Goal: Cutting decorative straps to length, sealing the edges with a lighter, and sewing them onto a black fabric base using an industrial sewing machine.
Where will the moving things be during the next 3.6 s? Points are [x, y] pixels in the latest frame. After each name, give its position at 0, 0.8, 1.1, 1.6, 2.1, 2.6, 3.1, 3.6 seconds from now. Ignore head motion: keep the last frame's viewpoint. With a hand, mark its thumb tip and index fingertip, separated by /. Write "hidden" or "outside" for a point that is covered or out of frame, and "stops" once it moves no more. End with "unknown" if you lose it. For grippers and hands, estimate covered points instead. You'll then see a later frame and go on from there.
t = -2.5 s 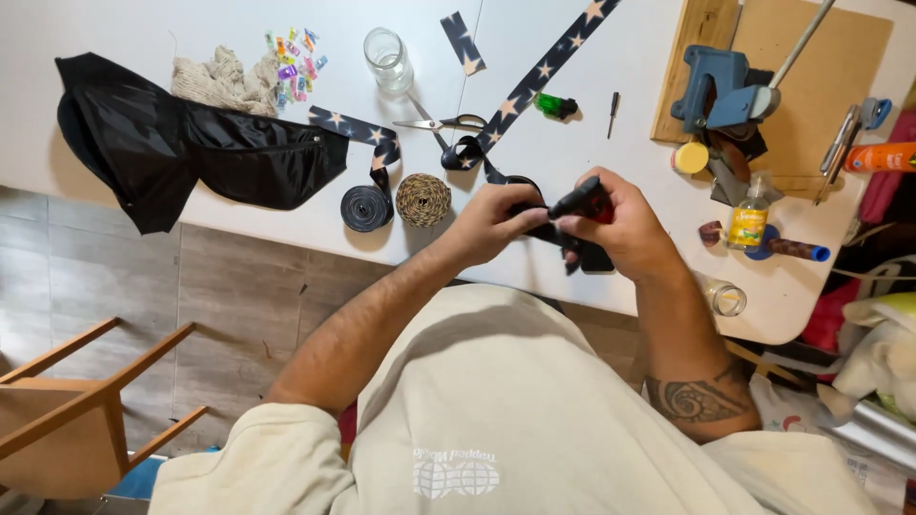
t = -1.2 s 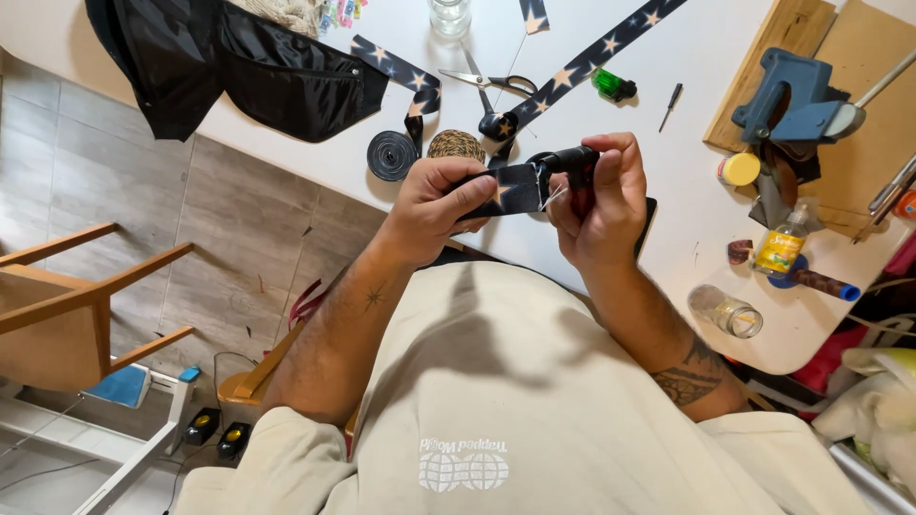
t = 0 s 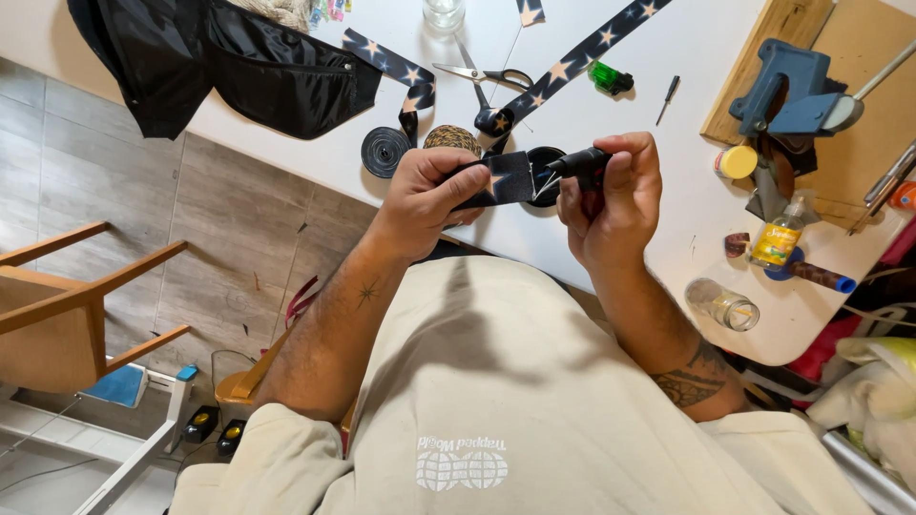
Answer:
long star-patterned strap: [504, 122] [501, 121] [501, 120] [508, 119] [510, 122] [521, 106] [529, 116] [529, 114]
red and black torch lighter: [584, 167] [585, 177] [585, 176] [588, 171] [591, 174] [657, 153] [625, 154] [625, 157]
left hand: [482, 171]/[488, 192] [481, 163]/[488, 184] [480, 162]/[486, 186] [487, 174]/[494, 196] [490, 174]/[496, 198] [485, 170]/[497, 192] [480, 160]/[488, 175] [477, 157]/[486, 173]
right hand: [633, 156]/[604, 145] [639, 168]/[608, 153] [635, 165]/[606, 152] [640, 165]/[610, 147] [641, 164]/[612, 149] [667, 159]/[656, 153] [621, 158]/[633, 156] [632, 167]/[638, 161]

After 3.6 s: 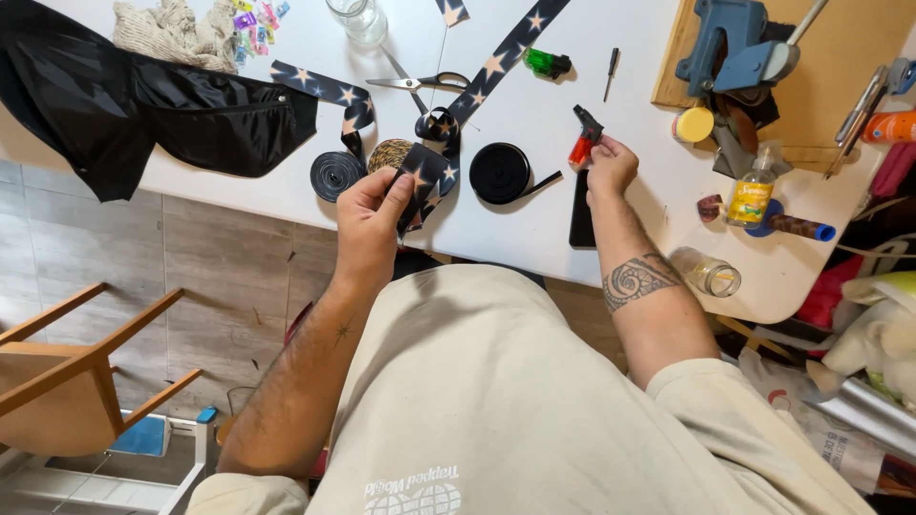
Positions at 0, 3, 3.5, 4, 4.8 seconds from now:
long star-patterned strap: [451, 122] [485, 206] [498, 126] [505, 98] [346, 89]
red and black torch lighter: [585, 137] [561, 134] [561, 134] hidden hidden
left hand: [407, 174]/[421, 188] [217, 336]/[220, 319] [416, 197]/[385, 111] [497, 207]/[490, 172] [241, 386]/[193, 417]

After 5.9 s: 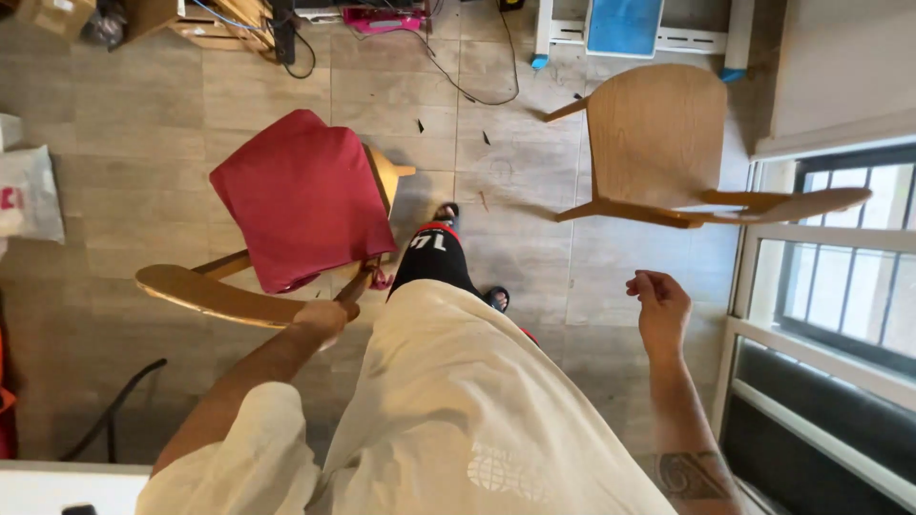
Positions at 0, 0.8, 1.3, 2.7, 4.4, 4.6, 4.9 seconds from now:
wooden chair with red cushions: [293, 222] [274, 173] [325, 166] stops
pink plastic bin: [384, 20] [384, 20] [401, 19] [387, 71] stops
clear plastic bag of metal rings: hidden hidden hidden [372, 83] [403, 110] [392, 103] [375, 83]
left hand: [333, 325]/[331, 328] [355, 136]/[329, 119] [334, 127]/[306, 136] [334, 132]/[314, 141] [369, 83]/[365, 80] [373, 93]/[371, 92] [393, 98]/[386, 96]
right hand: [642, 276]/[635, 276] [427, 83]/[432, 82] [392, 34]/[376, 18] [387, 82]/[383, 83] [402, 112]/[401, 111] [402, 105]/[399, 107] [391, 84]/[391, 82]

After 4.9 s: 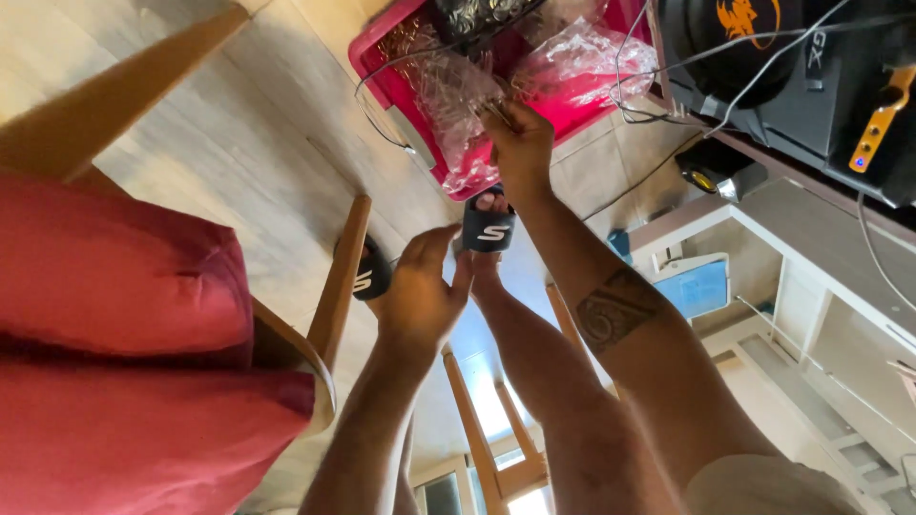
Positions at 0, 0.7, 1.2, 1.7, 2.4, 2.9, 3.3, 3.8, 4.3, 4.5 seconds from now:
clear plastic bag of metal rings: [451, 112] [451, 112] [451, 112] [451, 112] [468, 107] [463, 92] [460, 103] stops
handful of metal rings and buckles: [494, 110] [475, 222] [499, 206] [552, 184] hidden hidden hidden hidden hidden hidden
left hand: [466, 252]/[459, 225] [450, 178]/[482, 181] [475, 175]/[496, 165] [500, 162]/[504, 143] [450, 94]/[427, 67] [493, 172]/[486, 142] [503, 175]/[506, 165] [500, 126]/[497, 106] [489, 149]/[495, 138] [487, 160]/[495, 133]
right hand: [485, 119]/[488, 114] [482, 230]/[468, 217] [521, 216]/[504, 195] [572, 195]/[552, 177] [527, 168]/[535, 188] [548, 166]/[538, 175] [537, 174]/[527, 186] [534, 182]/[531, 195] [535, 192]/[534, 204] [539, 201]/[535, 214]

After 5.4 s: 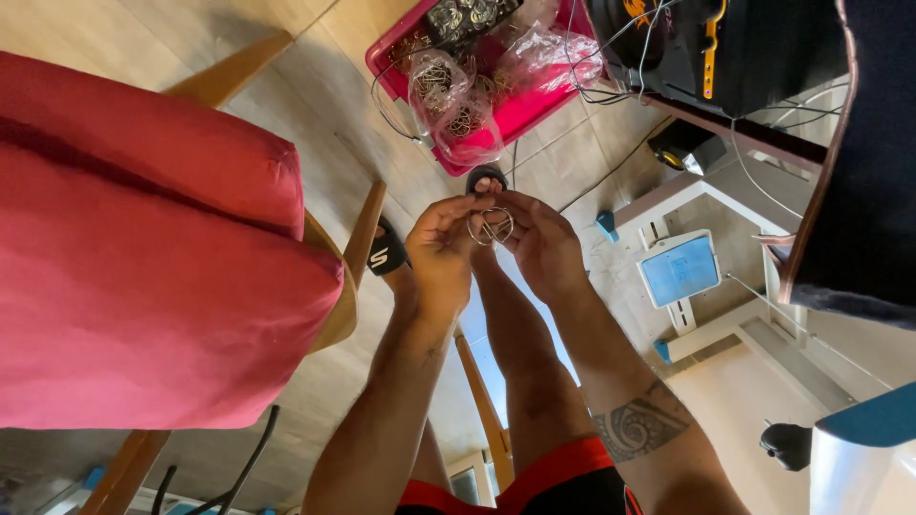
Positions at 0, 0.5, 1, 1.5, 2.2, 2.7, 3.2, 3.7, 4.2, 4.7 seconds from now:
handful of metal rings and buckles: [491, 226] [490, 234] [510, 248] [547, 266] [550, 249] [536, 322] outside outside outside outside
left hand: [482, 211]/[475, 197] [486, 218]/[483, 198] [512, 237]/[518, 219] [477, 194]/[494, 181] [513, 179]/[515, 171] [471, 286]/[488, 268] [473, 455]/[516, 465] outside outside outside
right hand: [534, 203]/[504, 191] [562, 231]/[546, 225] [492, 267]/[502, 260] [551, 276]/[544, 285] [555, 258]/[546, 266] [556, 315]/[546, 293] outside outside outside unknown

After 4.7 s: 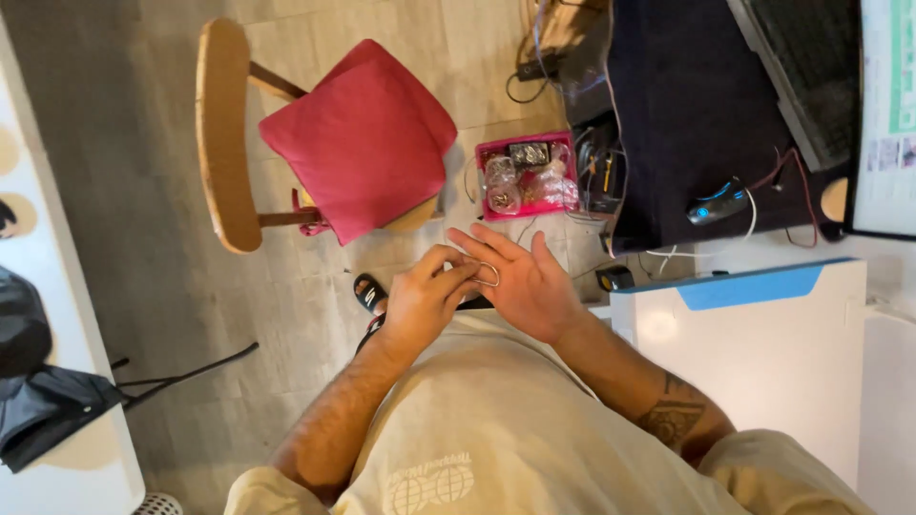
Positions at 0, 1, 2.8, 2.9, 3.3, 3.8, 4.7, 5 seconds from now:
handful of metal rings and buckles: [481, 273] [106, 425] hidden hidden hidden hidden hidden hidden
left hand: [477, 277]/[476, 265] [110, 389]/[144, 377] outside outside outside outside outside outside
right hand: [539, 229]/[468, 224] [38, 439]/[31, 432] unknown

